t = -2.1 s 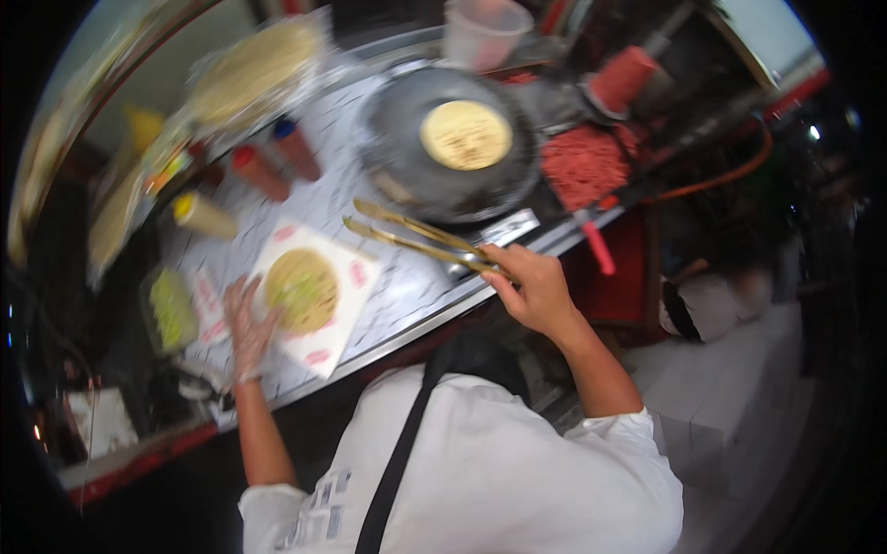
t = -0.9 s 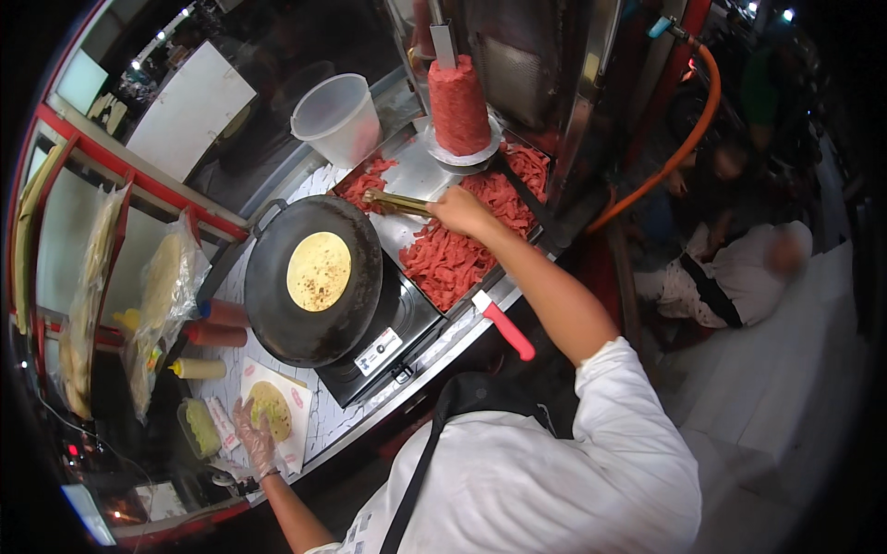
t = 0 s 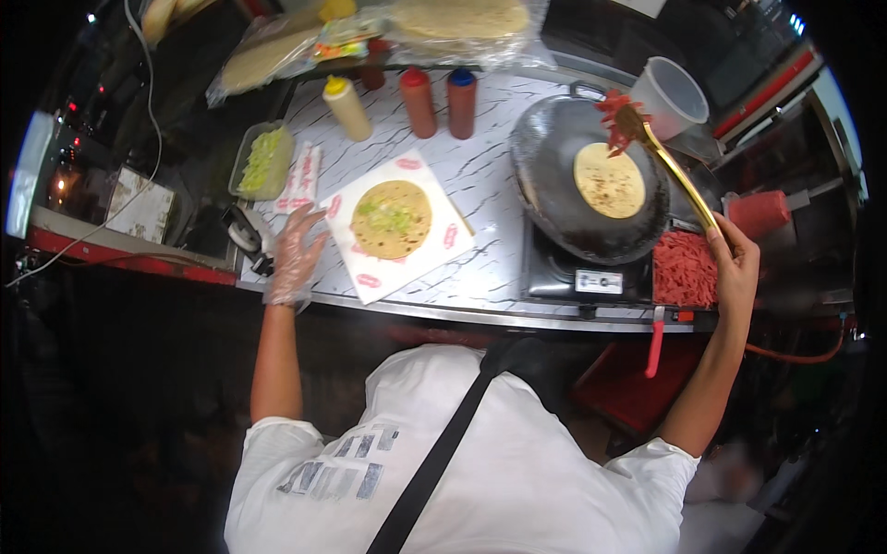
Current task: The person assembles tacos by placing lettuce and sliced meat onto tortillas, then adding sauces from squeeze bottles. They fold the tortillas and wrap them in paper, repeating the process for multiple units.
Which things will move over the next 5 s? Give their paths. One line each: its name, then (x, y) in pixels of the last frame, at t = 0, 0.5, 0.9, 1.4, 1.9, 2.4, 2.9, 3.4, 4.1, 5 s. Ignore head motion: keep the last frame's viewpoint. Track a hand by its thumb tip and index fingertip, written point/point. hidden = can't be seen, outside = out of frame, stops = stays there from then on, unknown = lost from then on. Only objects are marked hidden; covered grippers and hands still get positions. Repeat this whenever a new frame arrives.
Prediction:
gold metal tongs: (674, 172) (444, 229) (454, 241) (468, 243) (674, 272) (694, 175) (619, 210) (637, 188) (679, 263) (672, 259)
toasted tortilla with brown spots: (610, 180) (610, 180) (610, 180) (610, 180) (610, 180) (618, 155) (598, 165) (583, 139) (586, 195) (586, 195)
portion of red meat strips: (618, 119) (378, 220) (387, 227) stops
left hand: (326, 237)/(323, 214) (370, 228)/(374, 204) (378, 233)/(380, 213) (364, 232)/(367, 208) (368, 238)/(366, 201) (351, 241)/(346, 213) (352, 346)/(355, 346) (348, 381)/(348, 378) (345, 380)/(344, 374) (287, 341)/(287, 338)
right hand: (704, 226)/(702, 211) (483, 251)/(482, 232) (488, 263)/(486, 248) (510, 282)/(514, 257) (703, 325)/(707, 297) (721, 227)/(727, 199) (658, 256)/(655, 229) (664, 231)/(670, 209) (691, 298)/(702, 283) (461, 129)/(492, 116)

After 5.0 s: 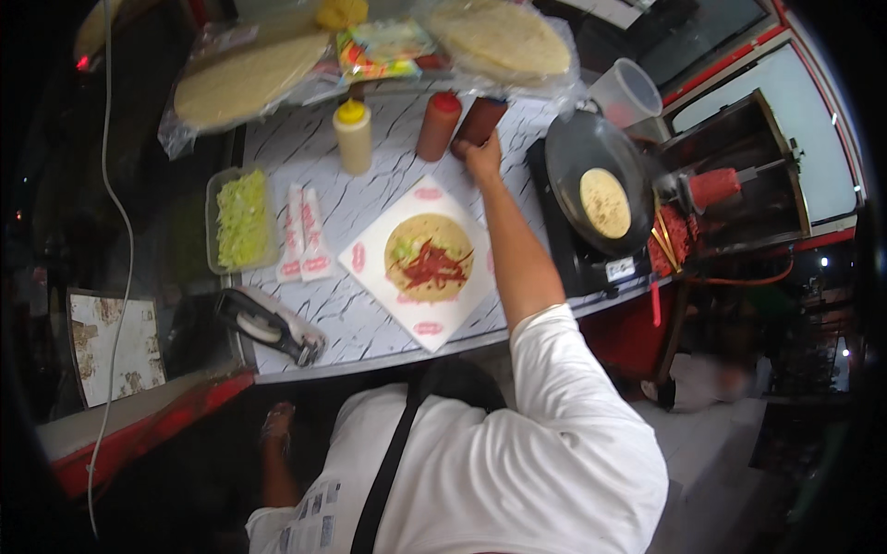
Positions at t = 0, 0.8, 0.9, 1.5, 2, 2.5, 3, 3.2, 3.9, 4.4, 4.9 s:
blue-capped dark sauce bottle: (478, 125) (485, 215) (522, 213) (482, 131) stops
red-capped red sauce bottle: (438, 126) (438, 126) (438, 126) (438, 126) (437, 128) (493, 204) (531, 220) (543, 225) (550, 238) (534, 238) (499, 240)
left hand: (295, 407)/(291, 404) (287, 388)/(285, 382) (292, 402)/(290, 394) (314, 409)/(312, 411) (307, 429)/(305, 423) (293, 409)/(292, 405) (311, 407)/(309, 405) (319, 421)/(319, 416) (301, 399)/(305, 396) (295, 399)/(295, 394) (290, 398)/(292, 392)
right hand: (456, 145)/(481, 127) (451, 215)/(468, 179) (489, 210)/(506, 179) (487, 126)/(466, 125) (424, 152)/(446, 135) (485, 206)/(498, 172) (494, 221)/(505, 181) (509, 226)/(523, 189) (539, 225)/(561, 189) (537, 226)/(565, 195) (506, 226)/(537, 186)

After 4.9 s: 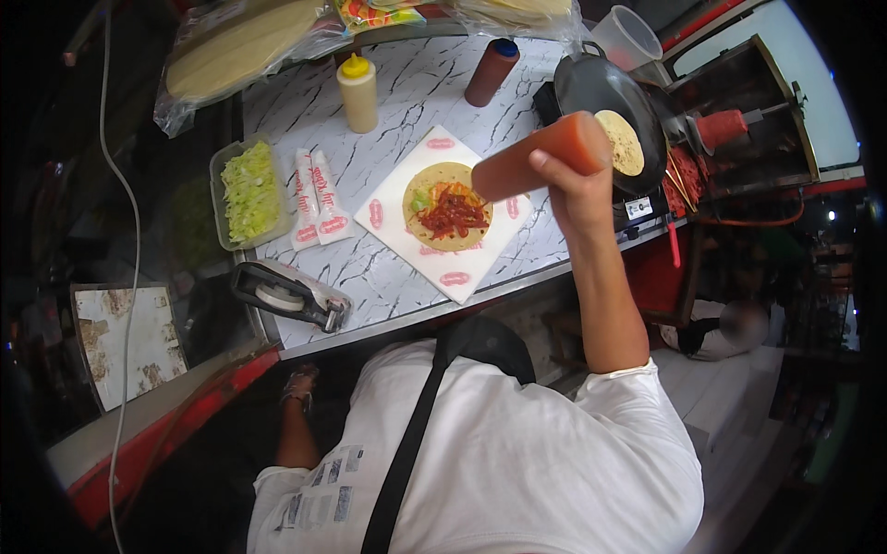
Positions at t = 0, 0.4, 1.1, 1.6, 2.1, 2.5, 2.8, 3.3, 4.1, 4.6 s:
red-capped red sauce bottle: (541, 158) (547, 153) (436, 78) stops
yellow-capped mayonnaise bottle: (358, 94) (358, 94) (358, 94) (355, 89) (570, 150) (641, 177) (600, 166) (551, 191) (562, 162) (520, 172)
left hand: (315, 374)/(317, 368) (317, 373)/(317, 366) (302, 366)/(301, 362) (316, 392)/(313, 384) (308, 376)/(304, 367) (309, 356)/(306, 354) (310, 375)/(309, 375) (314, 369)/(315, 369) stops
right hand: (530, 162)/(555, 121) (531, 158)/(558, 115) (455, 74)/(435, 73) (342, 127)/(364, 98) (530, 134)/(543, 98) (577, 179)/(593, 133) (550, 188)/(570, 154) (537, 187)/(553, 155) (537, 167)/(555, 138) (507, 170)/(523, 134)

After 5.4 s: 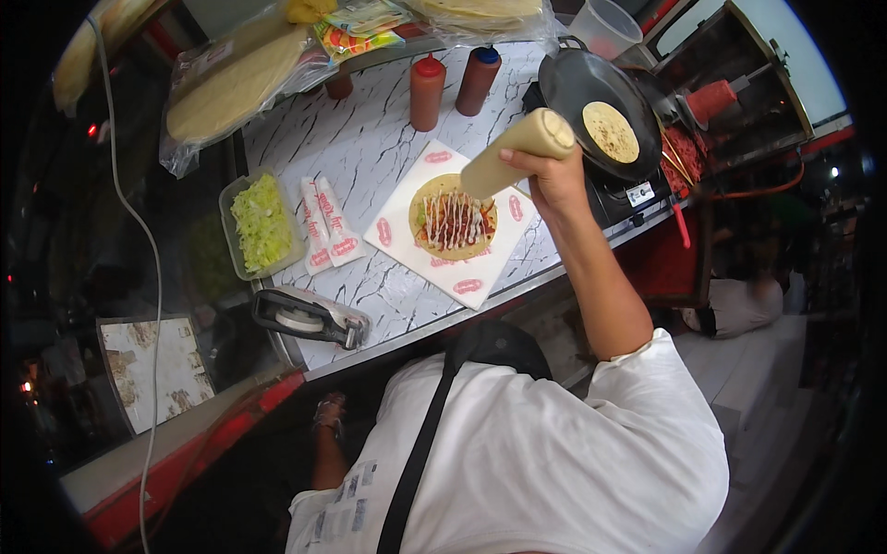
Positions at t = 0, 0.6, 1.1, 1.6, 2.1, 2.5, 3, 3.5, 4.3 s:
gold metal tongs: (678, 159) (678, 159) (678, 159) (678, 159) (664, 155) (705, 140) (689, 95) (671, 156) (674, 159)
toasted tortilla with brown spots: (610, 132) (610, 132) (610, 132) (610, 132) (610, 132) (610, 132) (608, 88) (596, 108) (596, 108)
yellow-capped mayonnaise bottle: (516, 155) (524, 115) (354, 112) (373, 117) stops
left hand: (343, 396)/(342, 393) (337, 382)/(334, 380) (346, 379)/(345, 381) (359, 389)/(358, 388) (409, 369)/(398, 372) (428, 394)/(416, 392) (433, 402)/(424, 405) (420, 338)/(418, 342) (410, 240)/(409, 225)
right hand: (492, 168)/(506, 135) (495, 121)/(513, 104) (374, 98)/(363, 101) (540, 190)/(532, 178) (669, 179)/(679, 164) (710, 170)/(715, 148) (705, 120)/(708, 100) (679, 175)/(683, 163) (631, 229)/(640, 222)

